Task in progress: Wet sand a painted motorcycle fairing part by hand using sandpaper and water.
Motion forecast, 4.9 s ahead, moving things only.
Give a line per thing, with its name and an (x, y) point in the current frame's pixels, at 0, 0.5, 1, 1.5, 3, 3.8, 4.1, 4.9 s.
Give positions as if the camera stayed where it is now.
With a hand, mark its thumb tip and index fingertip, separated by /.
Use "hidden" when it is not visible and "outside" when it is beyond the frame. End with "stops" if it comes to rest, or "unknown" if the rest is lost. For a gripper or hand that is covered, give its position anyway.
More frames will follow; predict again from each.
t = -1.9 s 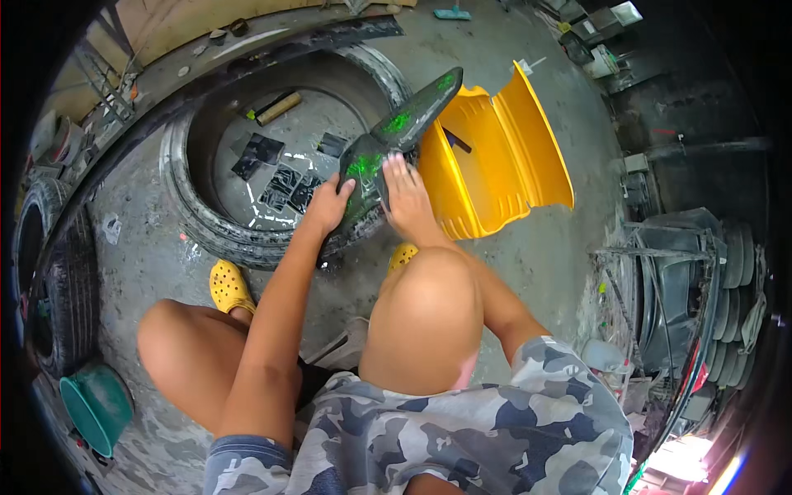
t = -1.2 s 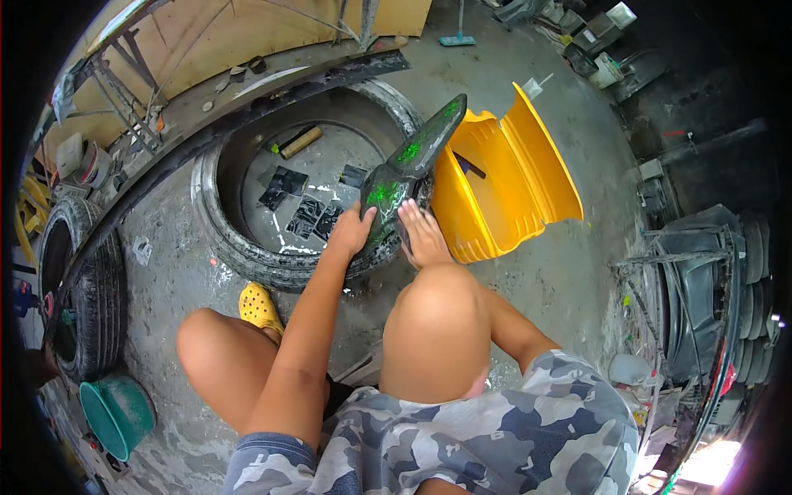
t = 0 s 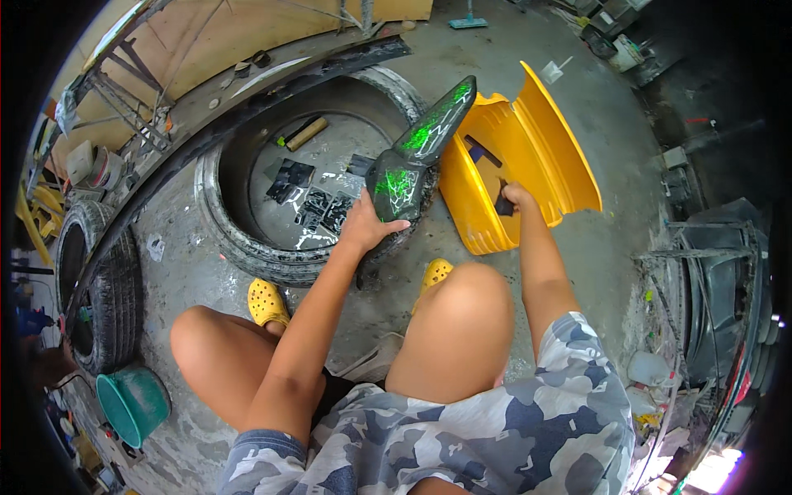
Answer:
dark sandpaper sheet: (505, 200) (502, 164) (448, 131) (350, 121) (357, 244) (344, 232) (338, 236) (326, 221)
left hand: (406, 228)/(366, 187) (442, 189)/(420, 153) (417, 237)/(399, 199) (346, 114)/(348, 103) (337, 253)/(342, 246) (337, 230)/(339, 229) (328, 236)/(332, 239) (312, 225)/(319, 222)
right hand: (500, 194)/(500, 195) (502, 165)/(494, 163) (447, 128)/(446, 125) (357, 133)/(345, 124) (488, 371)/(483, 360) (703, 260)/(655, 272) (634, 247)/(584, 280) outside/(175, 3)

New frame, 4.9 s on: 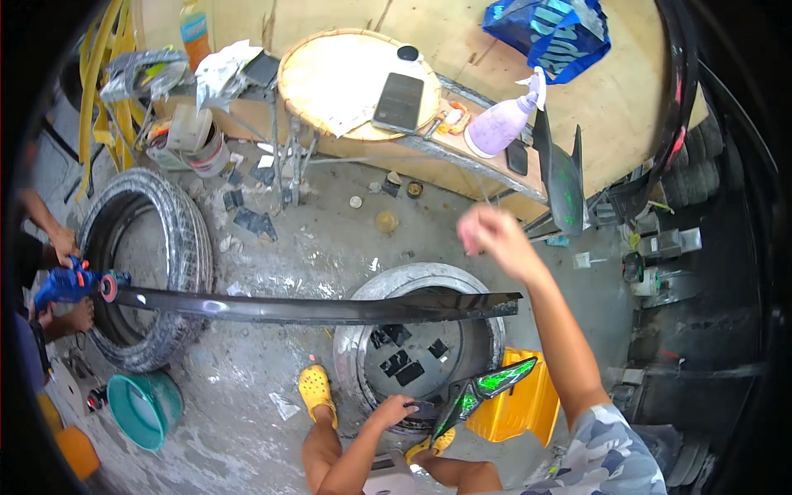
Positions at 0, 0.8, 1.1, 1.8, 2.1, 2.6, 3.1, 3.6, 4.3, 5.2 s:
dark sandpaper sheet: (423, 410) (416, 412) (421, 417) (397, 419) (419, 418) (452, 407) (468, 388) (467, 382) (482, 379) (488, 393)
blue sanding block: hidden hidden hidden hidden (500, 366) (517, 390) (497, 388) (498, 379) (505, 389) (496, 396)
left hand: (416, 410)/(414, 403) (410, 411)/(407, 405) (414, 416)/(413, 411) (398, 431)/(393, 426) (412, 427)/(418, 421) (454, 406)/(447, 399) (472, 387)/(471, 377) (467, 380)/(467, 377) (483, 370)/(482, 358) (474, 372)/(472, 357)
right hand: (468, 229)/(465, 237) (507, 179)/(495, 161) (495, 372)/(489, 371) (512, 398)/(511, 400) (491, 363)/(501, 356) (511, 387)/(511, 376) (486, 388)/(495, 375) (494, 366)/(510, 354) (508, 377)/(504, 363) (493, 385)/(504, 378)

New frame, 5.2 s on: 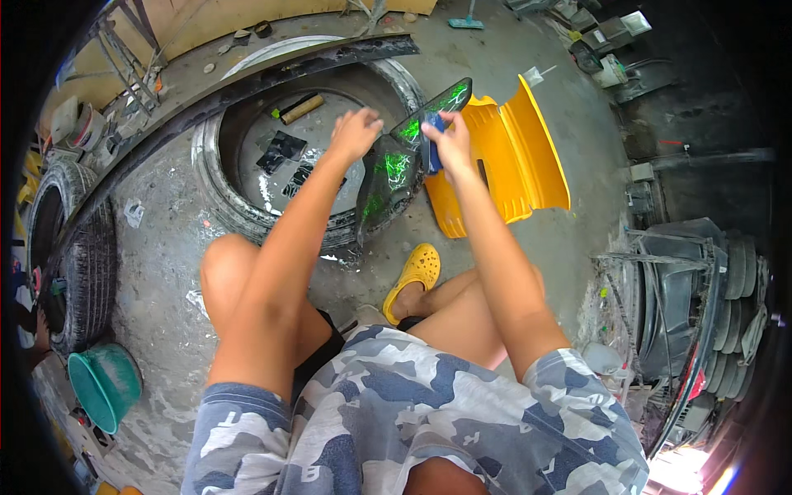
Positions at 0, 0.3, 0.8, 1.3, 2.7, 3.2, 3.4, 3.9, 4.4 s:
blue sanding block: (434, 141) (419, 166) (420, 175) (416, 187) (419, 171) (420, 165) (425, 161) (418, 183) (420, 155)
left hand: (383, 124)/(375, 115) (397, 167)/(363, 170) (392, 169)/(366, 172) (393, 169)/(366, 173) (394, 162)/(370, 167) stops
right hand: (420, 129)/(434, 118) (417, 169)/(421, 149) (418, 186)/(415, 167) (419, 190)/(418, 169) (416, 180)/(407, 163) (420, 174)/(417, 155) (426, 166)/(426, 148) (419, 194)/(408, 174) (423, 170)/(411, 146)

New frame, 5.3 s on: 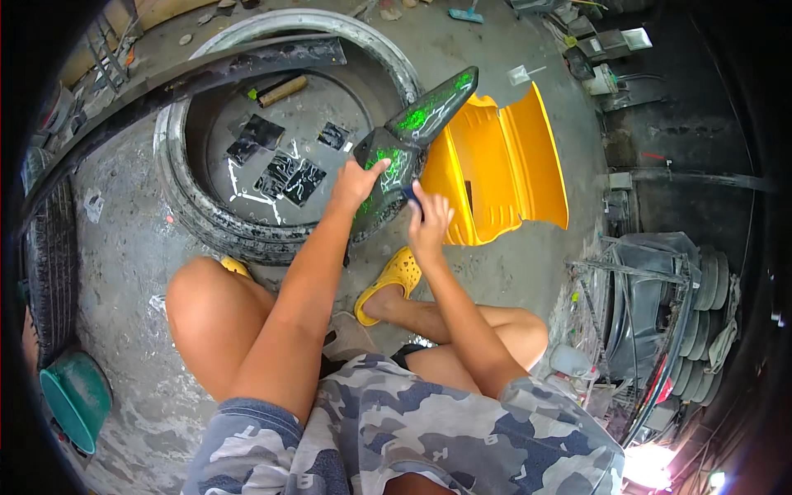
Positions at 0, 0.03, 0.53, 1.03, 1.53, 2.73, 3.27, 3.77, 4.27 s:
black fairing panel with green graphics: (401, 142) (403, 142) (404, 141) (404, 138) (405, 139) (406, 141) (401, 140) (405, 145) (471, 160)
blue sanding block: (412, 198) (419, 194) (414, 198) (412, 175) (415, 178) (415, 194) (498, 190) (491, 214) (490, 213)
left hand: (387, 161)/(358, 162) (389, 161)/(359, 162) (392, 160)/(359, 160) (395, 158)/(362, 159) (395, 158)/(365, 158) (394, 159)/(359, 160) (390, 159)/(358, 156) (385, 165)/(340, 158) (427, 187)/(383, 149)
right hand: (414, 194)/(417, 174) (415, 199)/(418, 179) (416, 195)/(418, 174) (421, 186)/(420, 160) (422, 185)/(423, 164) (415, 205)/(398, 201) (493, 188)/(504, 171) (479, 187)/(491, 163) (496, 207)/(498, 200)

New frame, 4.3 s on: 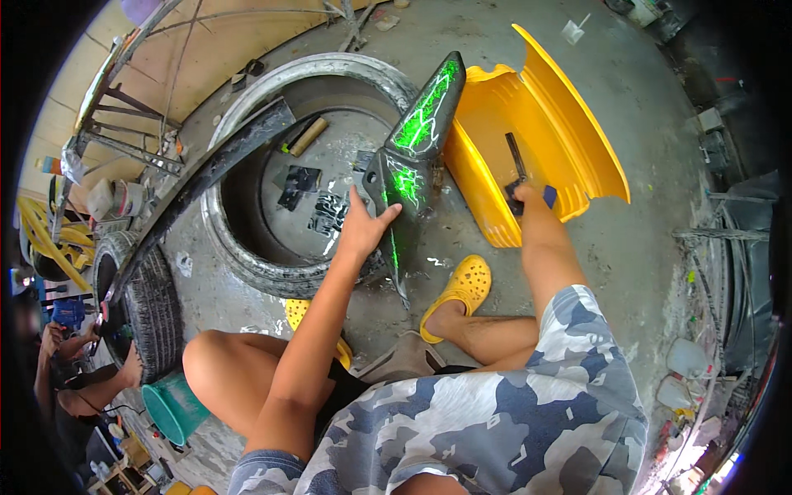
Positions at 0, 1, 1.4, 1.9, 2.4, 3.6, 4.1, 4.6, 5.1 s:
black fairing panel with green graphics: (406, 162) (354, 180) (354, 180) (346, 176) (347, 178) (275, 193) (284, 272) stops
dark sandpaper sheet: (514, 194) (464, 187) (438, 184) (369, 185) (413, 242) (413, 249) (416, 215) (375, 195) (367, 190)
left hand: (384, 208)/(334, 190) (376, 278)/(345, 243) (352, 264)/(348, 250) (360, 210)/(334, 181) (342, 311)/(347, 298) (337, 234)/(352, 177) (353, 257)/(320, 225) (351, 254)/(313, 223) (344, 249)/(314, 228)
right hand: (503, 185)/(504, 177) (435, 174)/(438, 172) (438, 173)/(431, 178) (361, 179)/(360, 170) (407, 235)/(406, 229) (422, 236)/(423, 234) (432, 208)/(422, 203) (354, 217)/(360, 192) (341, 228)/(355, 197)

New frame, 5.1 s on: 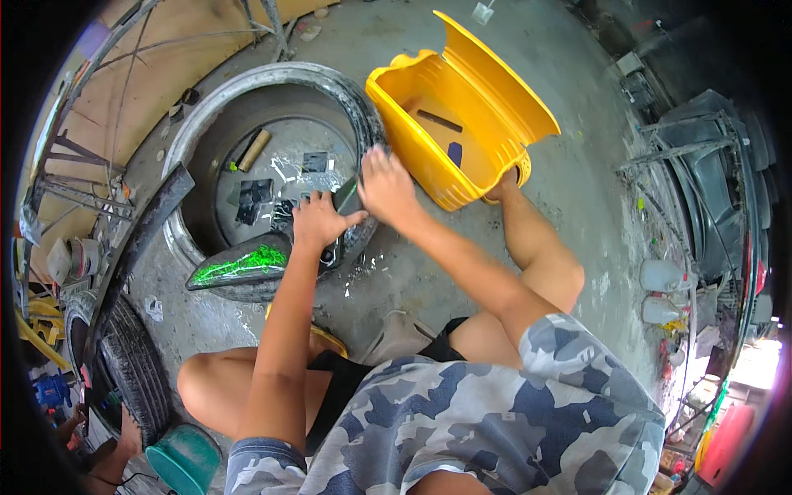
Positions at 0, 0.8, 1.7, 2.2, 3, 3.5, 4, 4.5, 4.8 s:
dark sandpaper sheet: (376, 153) (374, 153) (371, 169) (370, 160) (370, 164) (375, 166) (372, 164) (399, 155) (415, 151)
left hand: (356, 214)/(325, 196) (359, 217)/(325, 196) (361, 216)/(324, 196) (359, 210)/(330, 190) (368, 214)/(329, 197) (369, 214)/(330, 197) (365, 217)/(328, 197) (365, 217)/(327, 195) (351, 195)/(332, 174)
right hand: (353, 192)/(364, 162) (352, 191)/(364, 164) (355, 189)/(367, 163) (358, 188)/(368, 165) (366, 183)/(373, 160) (371, 181)/(372, 163) (371, 181)/(372, 161) (376, 174)/(377, 157) (411, 160)/(412, 145)

